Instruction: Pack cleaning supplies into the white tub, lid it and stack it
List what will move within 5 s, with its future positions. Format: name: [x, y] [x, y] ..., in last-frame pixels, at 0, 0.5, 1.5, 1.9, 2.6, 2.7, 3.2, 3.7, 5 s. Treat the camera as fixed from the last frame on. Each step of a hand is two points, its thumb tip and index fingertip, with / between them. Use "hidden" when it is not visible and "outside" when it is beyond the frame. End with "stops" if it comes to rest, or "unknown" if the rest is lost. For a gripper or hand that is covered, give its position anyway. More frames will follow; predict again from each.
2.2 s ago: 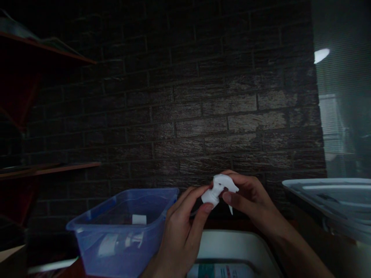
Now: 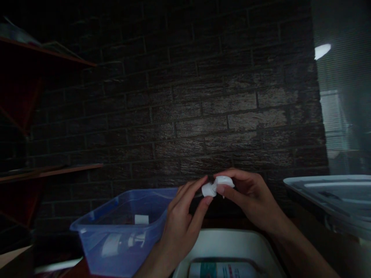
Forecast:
white trigger spray head with tube: [217, 185] [221, 185] [234, 175] [231, 186] [237, 196] [237, 196] [234, 186] [234, 180] [259, 174]
left hand: [207, 200]/[209, 179] [208, 201]/[213, 182] [207, 200]/[215, 193] [203, 198]/[211, 191] [201, 196]/[209, 190] [202, 195]/[210, 190] [201, 189]/[207, 189] [205, 189]/[209, 185] [216, 209]/[219, 207]
right hand: [218, 190]/[214, 179] [217, 185]/[216, 188] [229, 168]/[228, 177] [231, 166]/[225, 171] [237, 167]/[228, 162] [240, 167]/[228, 163] [233, 169]/[223, 170] [230, 170]/[227, 169] [260, 155]/[257, 165]

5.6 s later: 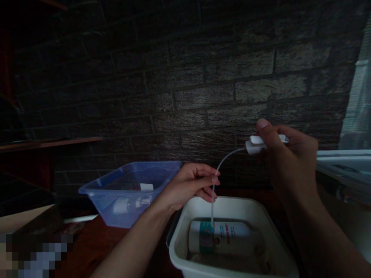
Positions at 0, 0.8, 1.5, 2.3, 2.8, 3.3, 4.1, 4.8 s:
white trigger spray head with tube: [259, 144] [248, 152] [241, 176] [241, 208] [240, 229] [237, 232] [237, 236] [248, 243]
left hand: [221, 180]/[220, 175] [218, 188]/[217, 188] [212, 193]/[213, 197] [217, 208]/[219, 217] [219, 220]/[224, 228] [219, 221]/[224, 230] [220, 219]/[227, 226] [227, 204]/[232, 204]
right hand: [261, 121]/[255, 141] [243, 132]/[245, 149] [224, 187]/[234, 186] [254, 272]/[235, 230] [258, 255]/[249, 261] [251, 249]/[248, 256] [249, 242]/[242, 252] [239, 213]/[239, 221]

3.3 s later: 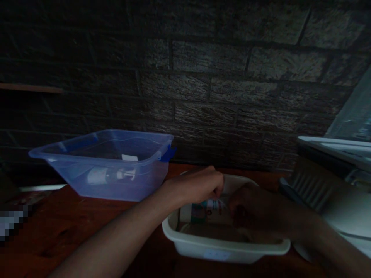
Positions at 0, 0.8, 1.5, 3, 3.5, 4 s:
white trigger spray head with tube: [225, 205] [224, 208] [238, 215] [243, 227] stops
left hand: [212, 196]/[218, 204] [213, 194]/[220, 201] [228, 180]/[231, 181] [188, 185]/[196, 170] stops
right hand: [241, 220]/[238, 226] [240, 215]/[232, 222] [237, 190]/[234, 197] unknown

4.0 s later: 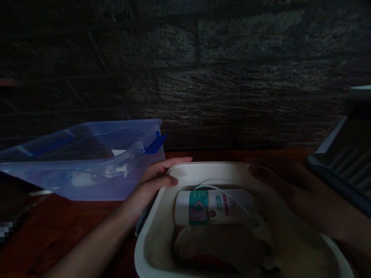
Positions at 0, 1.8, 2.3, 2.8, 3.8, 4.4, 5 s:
clear soap bottle with white pump: [92, 177] [87, 180] [101, 182] [77, 134] hidden hidden hidden
left hand: [180, 181]/[191, 160] [100, 154]/[102, 151] [102, 145]/[105, 142] [94, 145]/[98, 138] unknown

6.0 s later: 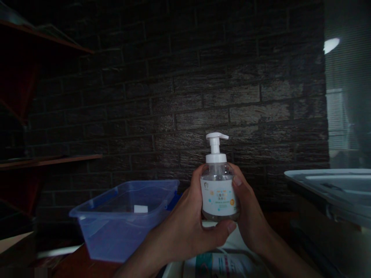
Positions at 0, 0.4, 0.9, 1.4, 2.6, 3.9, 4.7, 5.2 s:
right hand: [235, 176]/[218, 168] [234, 175]/[217, 169] [234, 176]/[217, 166] [239, 174]/[221, 164] [241, 173]/[223, 164] [237, 172]/[221, 160] stops

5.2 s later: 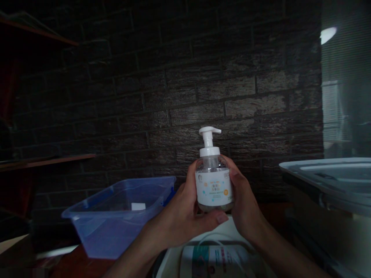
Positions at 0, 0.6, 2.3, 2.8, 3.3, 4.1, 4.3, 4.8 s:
clear soap bottle with white pump: [213, 182] [209, 180] [205, 172] [200, 168] [198, 168] [197, 170] [199, 172] [201, 172]
left hand: [228, 213]/[212, 161] [217, 208]/[212, 163] [197, 173]/[200, 157] [195, 169]/[199, 157] [188, 169]/[196, 162] [193, 170]/[196, 159] [189, 169]/[197, 161] [183, 165]/[201, 164]
right hand: [232, 167]/[214, 156] [227, 169]/[213, 154] [219, 174]/[220, 151] [203, 184]/[214, 152] [201, 188]/[212, 151] [204, 187]/[210, 151] [203, 185]/[209, 152] [212, 173]/[211, 151]

